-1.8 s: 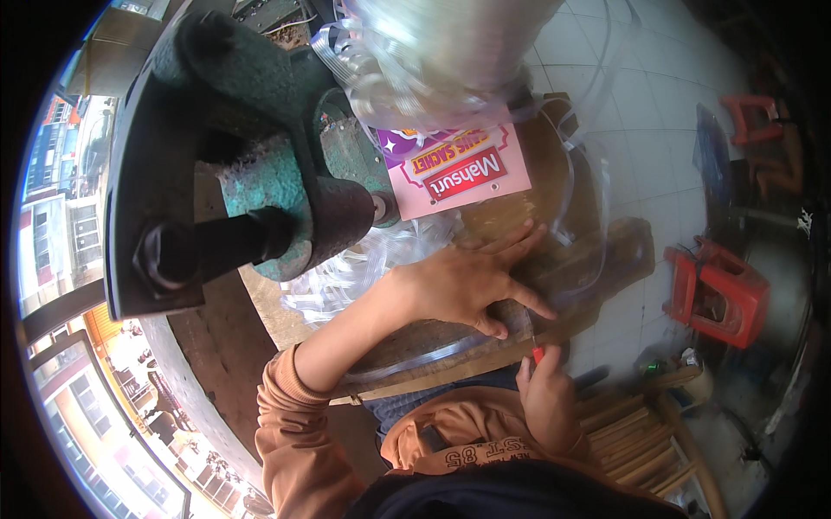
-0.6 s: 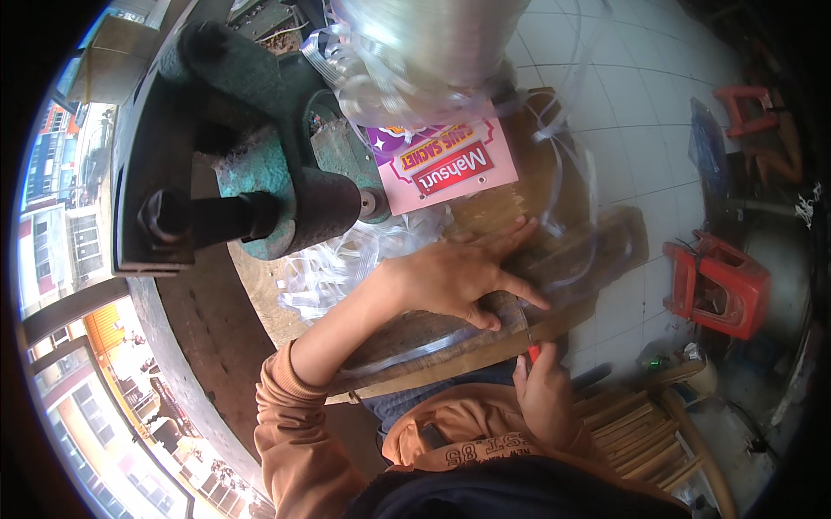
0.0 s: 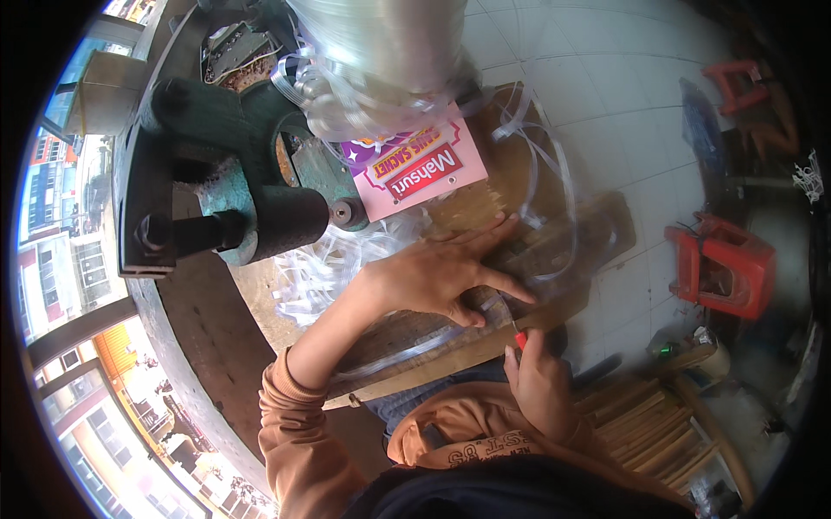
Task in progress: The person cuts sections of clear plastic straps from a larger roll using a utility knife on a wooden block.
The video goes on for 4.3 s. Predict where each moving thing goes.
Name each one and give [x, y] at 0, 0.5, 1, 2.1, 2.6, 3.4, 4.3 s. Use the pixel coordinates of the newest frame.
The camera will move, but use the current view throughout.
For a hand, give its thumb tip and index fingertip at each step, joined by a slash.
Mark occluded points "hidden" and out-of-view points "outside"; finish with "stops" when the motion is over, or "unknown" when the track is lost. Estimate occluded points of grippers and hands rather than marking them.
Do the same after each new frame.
red utility knife: [519, 337] [526, 349] [524, 350] [546, 282] [540, 291] [537, 423] [627, 333]
clear plastic strap section: [422, 346] [418, 349] [419, 351] [382, 344] [405, 351] [413, 381] hidden
clear plastic strap section: [574, 221] [574, 227] [576, 224] [564, 206] [555, 193] [507, 312] [555, 241]
left hand: [480, 328]/[528, 299] [476, 326]/[531, 300] [480, 333]/[528, 303] [485, 301]/[503, 253] [497, 329]/[514, 293] [482, 433]/[493, 425] [377, 293]/[371, 280]
right hand: [504, 349]/[522, 338] [509, 362]/[527, 338] [507, 355]/[527, 348] [533, 290]/[540, 265] [531, 294]/[537, 283] [525, 434]/[519, 430] [598, 342]/[594, 335]

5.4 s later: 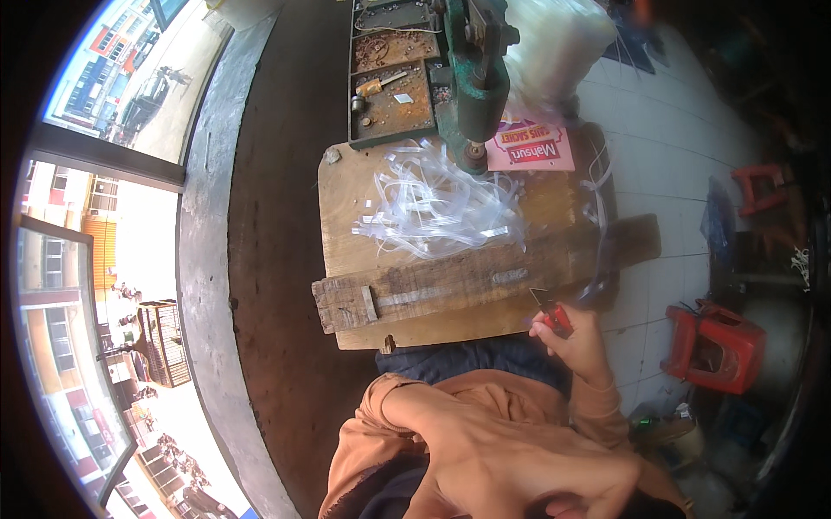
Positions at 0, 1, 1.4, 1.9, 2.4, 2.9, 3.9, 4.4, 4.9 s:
red utility knife: [556, 317] [559, 324] [546, 339] [549, 327] [540, 327] [615, 290] [769, 397] [793, 385] hidden
clear plastic strap section: [601, 240] [558, 256] [551, 252] [550, 251] [552, 250] [500, 322] [634, 462] [659, 467] [622, 426]
long clear plastic strap: hidden hidden hidden hidden hidden [627, 193] [740, 181] [748, 210] [752, 232]
left hand: outside [511, 344]/[517, 322] [503, 337]/[501, 317] [504, 332]/[495, 315] [497, 325]/[498, 310] [379, 348]/[373, 347] [481, 476]/[498, 477] [531, 477]/[534, 481] [497, 428]/[484, 424]
right hand: [536, 324]/[538, 327] [525, 338]/[527, 331] [515, 337]/[523, 315] [515, 326]/[521, 314] [509, 326]/[517, 312] [603, 291]/[611, 275] [790, 363]/[784, 399] unknown

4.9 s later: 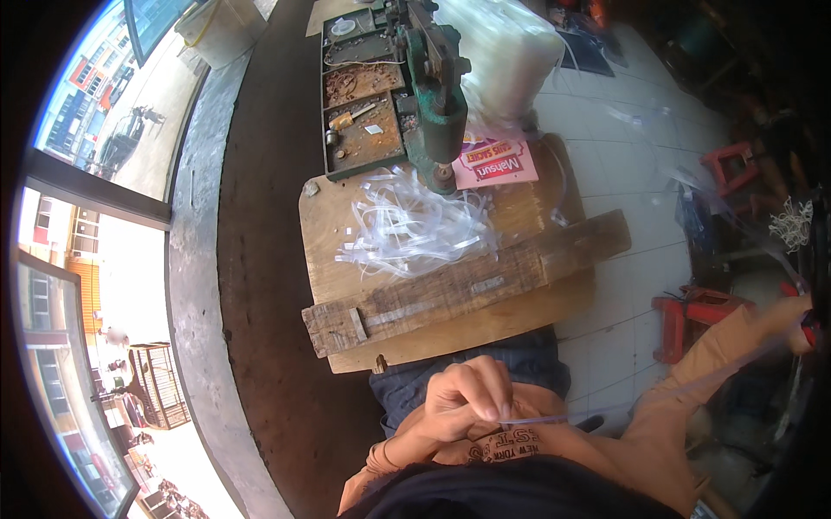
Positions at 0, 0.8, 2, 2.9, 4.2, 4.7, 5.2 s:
red utility knife: [805, 324] [737, 375] [455, 320] [390, 320] [642, 250] [615, 237] [615, 259]
clear plastic strap section: [617, 407] [635, 409] [510, 304] [473, 298] [465, 310] [462, 299] [468, 297]
long clear plastic strap: [721, 208] hidden hidden hidden [601, 293] [576, 257] [565, 262]
left hand: [492, 417]/[480, 416] [585, 407]/[587, 405] [413, 333]/[405, 331] [373, 358]/[367, 355] [379, 362]/[402, 317] [382, 362]/[406, 317] [375, 357]/[423, 320]

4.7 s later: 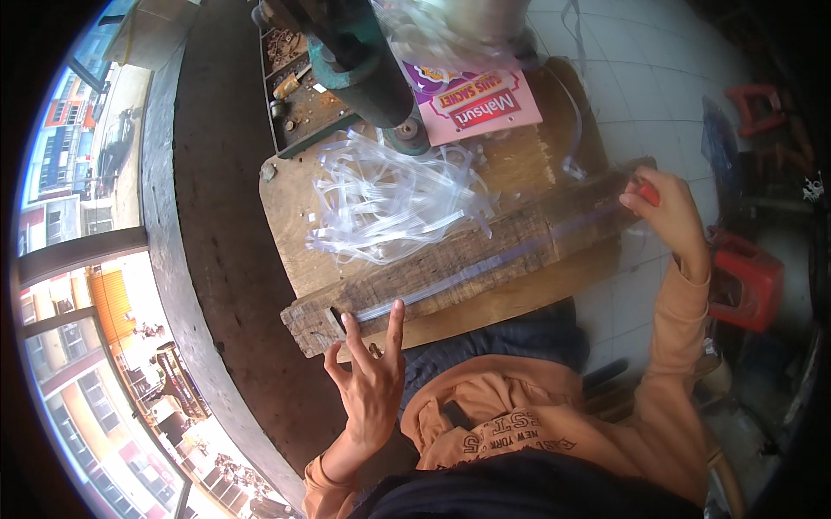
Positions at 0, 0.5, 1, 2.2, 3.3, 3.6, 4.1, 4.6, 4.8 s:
red utility knife: [645, 192] [645, 222] [630, 283] [640, 303] [641, 298] [607, 292] [545, 362] [582, 295] [577, 283]
left hand: [375, 351]/[392, 304] [366, 348]/[411, 306] [360, 351]/[404, 302] [356, 350]/[399, 299] [539, 255]/[564, 229] stops
right hand: [623, 197]/[636, 193] [612, 211]/[611, 204] [620, 255]/[569, 219] [590, 275]/[556, 232] [594, 282]/[562, 242] [599, 285]/[613, 270] [544, 363]/[537, 346] [562, 314]/[574, 288] [560, 299]/[578, 272]

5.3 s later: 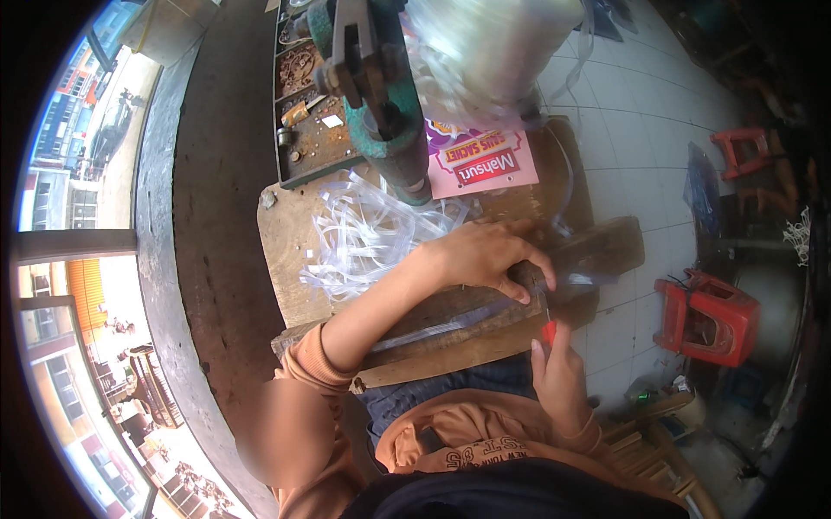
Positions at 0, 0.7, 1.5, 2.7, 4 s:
red utility knife: [548, 330] [545, 328] [538, 320] [642, 309] [618, 297]
clear plastic strap section: [452, 324] [452, 326] [446, 325] [411, 325] [465, 302]
long clear plastic strap: [582, 279] [582, 279] [578, 279] [600, 291] [573, 288]
left hand: [525, 305]/[550, 282] [523, 306]/[545, 285] [521, 305]/[543, 280] [523, 306]/[539, 284] [511, 242]/[544, 213]
right hand: [533, 343]/[551, 320] [528, 343]/[545, 331] [521, 341]/[543, 334] [620, 293]/[625, 301] [594, 282]/[602, 290]

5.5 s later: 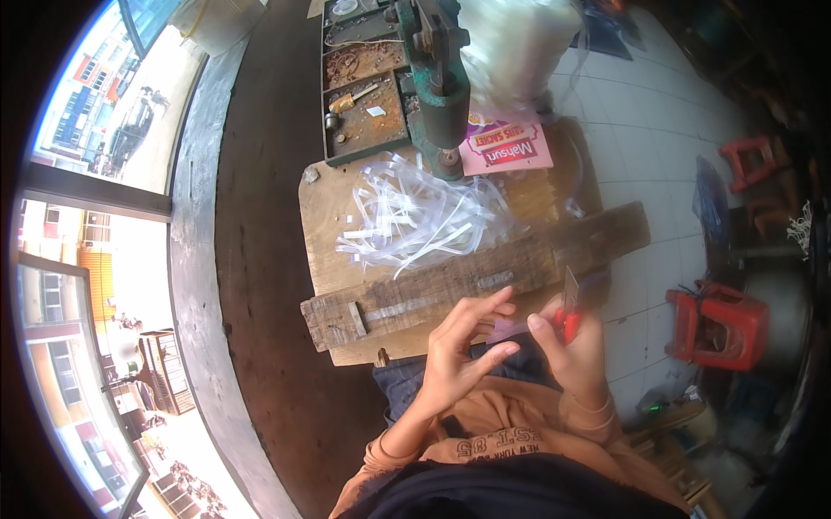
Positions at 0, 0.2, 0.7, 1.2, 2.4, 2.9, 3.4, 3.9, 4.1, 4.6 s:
red utility knife: [567, 319] [554, 328] [510, 338] [521, 345] [518, 342] [671, 293] [766, 298] [672, 266] [583, 313] [487, 343]
long clear plastic strap: [513, 327] [513, 336] [485, 337] [488, 370] [492, 329] [588, 317] [652, 329] [554, 288] [508, 260] [524, 267]
left hand: [516, 341]/[511, 302] [502, 342]/[499, 326] [471, 343]/[476, 333] [478, 376]/[484, 367] [466, 335]/[459, 320] [504, 342]/[501, 337] [519, 362]/[516, 359] [462, 313]/[453, 297] [425, 310]/[408, 302] [431, 317]/[415, 309]
right hand: [531, 315]/[540, 324] [517, 328]/[527, 335] [488, 345]/[500, 335] [492, 368]/[493, 359] [497, 339]/[493, 317] [655, 285]/[662, 281] [763, 255]/[769, 259] [649, 270]/[660, 244] [548, 339]/[551, 277] [469, 320]/[455, 299]

